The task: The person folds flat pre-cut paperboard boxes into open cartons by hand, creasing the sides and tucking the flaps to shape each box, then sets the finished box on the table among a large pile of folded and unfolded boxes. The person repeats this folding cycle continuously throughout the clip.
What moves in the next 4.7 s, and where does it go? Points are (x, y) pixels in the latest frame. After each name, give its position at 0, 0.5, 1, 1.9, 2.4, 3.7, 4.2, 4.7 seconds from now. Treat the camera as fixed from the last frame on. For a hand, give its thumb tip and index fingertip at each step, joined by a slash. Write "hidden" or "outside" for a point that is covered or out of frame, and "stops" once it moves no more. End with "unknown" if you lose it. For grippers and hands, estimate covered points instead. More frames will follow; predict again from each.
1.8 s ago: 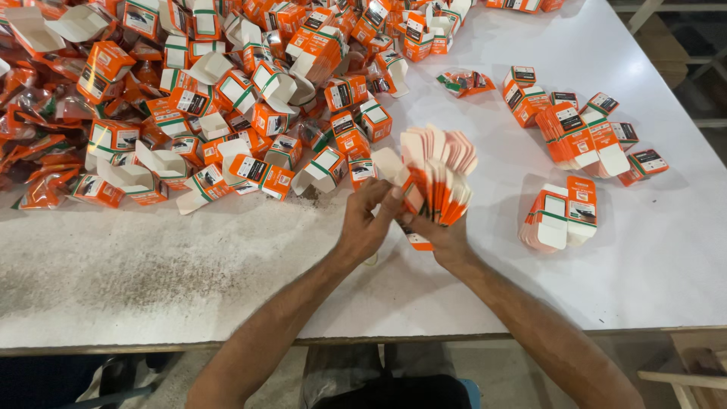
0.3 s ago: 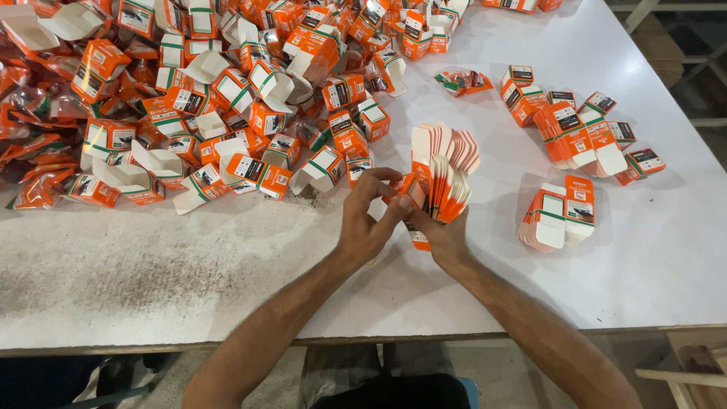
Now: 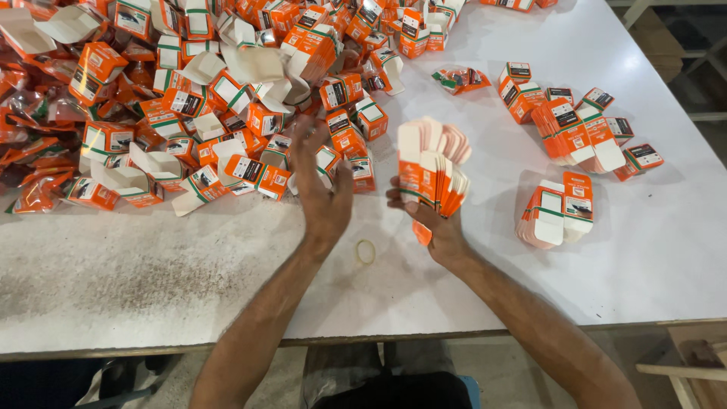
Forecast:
stack of flat orange box blanks: (432, 176) (437, 173) (428, 182) (442, 180) (417, 183) (436, 178) (444, 177) (430, 175)
orange and white carton: (259, 70) (215, 39) (215, 39) (215, 39) hidden hidden hidden hidden
orange and white carton: hidden (411, 195) (395, 197) (412, 212) (204, 32) (210, 37) stops
orange and white carton: hidden hidden hidden hidden hidden (404, 203) (412, 201) (205, 63)
left hand: (345, 160)/(327, 133) (387, 189)/(383, 178) (382, 185)/(381, 173) (399, 190)/(399, 195) (378, 174)/(363, 141) (383, 181)/(388, 179) (392, 191)/(396, 193) (358, 167)/(350, 139)
right hand: (410, 206)/(406, 176) (426, 196)/(397, 183) (390, 216)/(406, 181) (416, 197)/(414, 177) (409, 209)/(393, 187) (413, 202)/(407, 180) (420, 199)/(416, 178) (409, 198)/(402, 176)

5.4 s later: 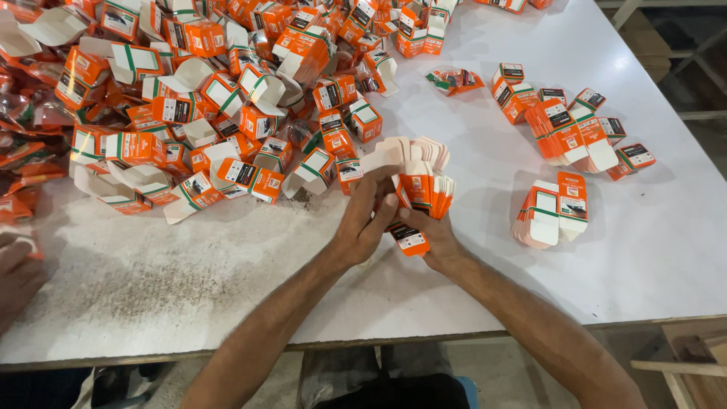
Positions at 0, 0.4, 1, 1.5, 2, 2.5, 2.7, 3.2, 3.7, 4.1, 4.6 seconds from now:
stack of flat orange box blanks: (425, 182) (423, 186) (426, 178) (436, 177) (436, 177) (411, 194) (432, 179) (426, 182) (429, 179) (435, 177) (420, 180)
orange and white carton: (398, 207) (394, 200) (403, 207) (406, 202) (400, 191) (149, 71) stops
orange and white carton: hidden hidden hidden hidden hidden hidden (406, 197) (397, 198) (404, 205) (407, 205) (182, 16)
left hand: (392, 193)/(392, 167) (377, 177)/(378, 181) (381, 183)/(379, 183) (398, 194)/(388, 189) (387, 184)/(373, 184) (387, 188)/(385, 180) (379, 183)/(378, 178) (381, 179)/(384, 201) (388, 187)/(387, 179) (387, 188)/(393, 193) (363, 171)/(352, 137)
right hand: (403, 210)/(397, 186) (387, 220)/(406, 182) (412, 200)/(394, 185) (411, 201)/(410, 182) (396, 210)/(409, 176) (403, 220)/(385, 198) (424, 197)/(394, 186) (388, 216)/(399, 183) (412, 197)/(397, 183) (415, 196)/(406, 180) (408, 199)/(395, 181)

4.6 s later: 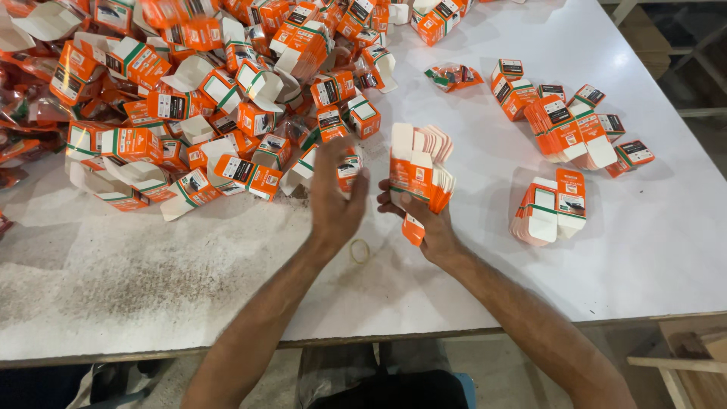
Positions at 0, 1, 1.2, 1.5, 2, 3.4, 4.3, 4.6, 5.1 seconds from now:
stack of flat orange box blanks: (418, 177) (423, 186) (419, 193) (433, 179) (441, 178) (428, 178) stops
orange and white carton: hidden (390, 196) (388, 201) (399, 202) (405, 199) (199, 115) stops
orange and white carton: hidden hidden hidden hidden hidden (407, 197) (399, 198) (399, 199) (277, 80)
left hand: (361, 168)/(350, 133) (370, 169)/(378, 189) (375, 182)/(367, 159) (383, 183)/(384, 174) (397, 196)/(400, 178) (381, 185)/(377, 183) (379, 180)/(387, 167) (379, 178)/(384, 176) (345, 160)/(325, 133)
right hand: (407, 196)/(393, 178) (384, 217)/(402, 181) (381, 224)/(394, 184) (410, 194)/(400, 178) (414, 194)/(410, 174) (422, 194)/(395, 184) (411, 201)/(402, 177) (411, 199)/(402, 177) (401, 199)/(401, 172)

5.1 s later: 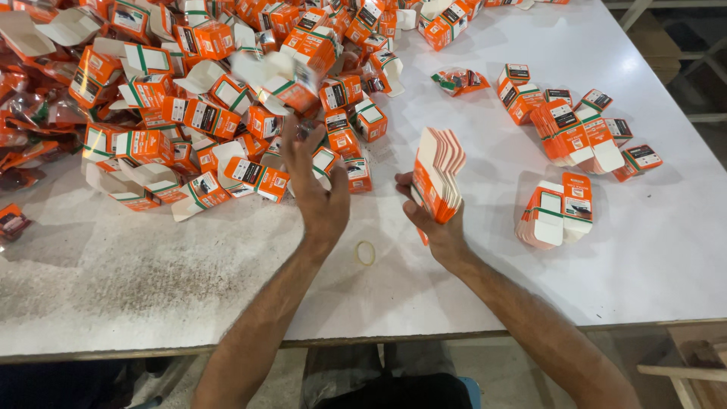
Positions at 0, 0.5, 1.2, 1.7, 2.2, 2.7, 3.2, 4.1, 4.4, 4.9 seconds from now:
stack of flat orange box blanks: (437, 180) (432, 178) (428, 194) (438, 178) (443, 179) (424, 178) (441, 183) (444, 178) (443, 178) (423, 188)
orange and white carton: (286, 84) (192, 75) stops
orange and white carton: hidden (414, 199) (395, 198) (407, 205) (365, 155) (233, 73) stops
orange and white carton: hidden hidden hidden hidden hidden (419, 207) (404, 194) (411, 201) (410, 201) (256, 28)
left hand: (351, 163)/(332, 136) (387, 189)/(382, 179) (383, 182)/(366, 155) (392, 185)/(390, 179) (361, 163)/(347, 158) (391, 193)/(387, 191) (386, 181)/(388, 197) (398, 193)/(397, 182) (396, 192)/(395, 187) (388, 184)/(383, 148)
right hand: (407, 202)/(407, 175) (429, 190)/(401, 183) (389, 222)/(405, 181) (416, 201)/(407, 182) (404, 208)/(423, 170) (419, 199)/(395, 185) (398, 209)/(405, 182) (421, 194)/(415, 177) (415, 196)/(415, 176) (406, 207)/(395, 186)

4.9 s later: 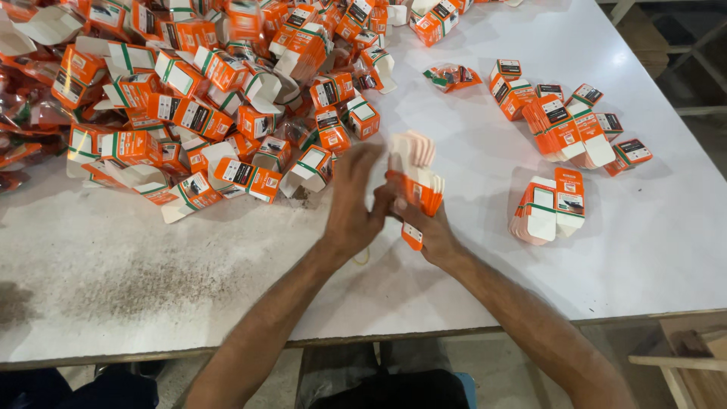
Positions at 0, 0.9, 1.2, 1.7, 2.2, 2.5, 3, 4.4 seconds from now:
stack of flat orange box blanks: (417, 185) (424, 181) (420, 183) (431, 176) (440, 176) (429, 177) (423, 176) (435, 175)
orange and white carton: hidden (391, 193) (387, 195) (403, 202) (404, 192) (242, 51) (223, 91) (223, 91)
left hand: (382, 182)/(376, 146) (372, 176)/(374, 175) (367, 174)/(366, 158) (383, 185)/(385, 176) (396, 188)/(393, 183) (318, 154)/(290, 121) (378, 183)/(378, 172) (390, 187)/(402, 182)
right hand: (399, 205)/(388, 184) (385, 212)/(403, 175) (381, 217)/(396, 175) (412, 194)/(396, 182) (407, 196)/(407, 175) (399, 196)/(399, 173) (415, 194)/(391, 183) (415, 191)/(412, 176)

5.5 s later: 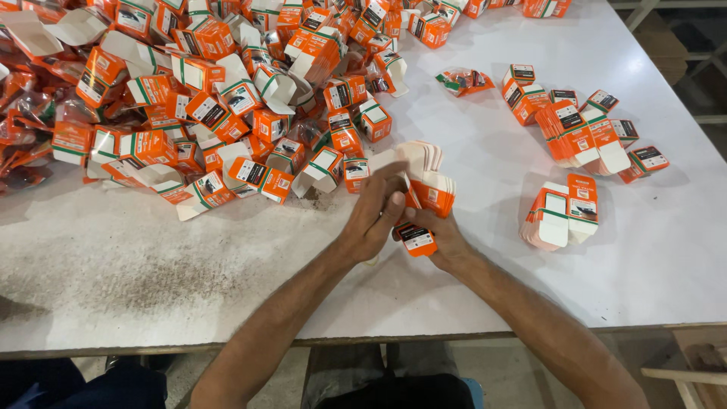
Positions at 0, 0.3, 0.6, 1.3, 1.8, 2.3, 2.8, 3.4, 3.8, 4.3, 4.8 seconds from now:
stack of flat orange box blanks: (429, 187) (437, 183) (423, 195) (440, 180) (422, 191) (430, 188) (429, 197) (437, 182) (435, 186) (416, 201) (438, 181)
orange and white carton: (408, 204) (410, 199) (401, 205) (417, 200) (219, 37) hidden hidden hidden hidden hidden hidden
left hand: (400, 192)/(403, 169) (400, 190)/(402, 200) (394, 190)/(386, 168) (405, 192)/(400, 196) (393, 196)/(394, 156) (400, 192)/(403, 164) (381, 184)/(375, 168) (389, 181)/(389, 179) (391, 186)/(384, 178) (396, 195)/(397, 184) (394, 192)/(392, 172)
right hand: (409, 207)/(400, 189) (405, 210)/(410, 181) (392, 225)/(403, 184) (413, 196)/(409, 182) (415, 203)/(397, 183) (412, 208)/(403, 188) (395, 220)/(410, 179) (414, 202)/(404, 180) (399, 212)/(413, 177) (405, 209)/(387, 200) (411, 203)/(408, 185)

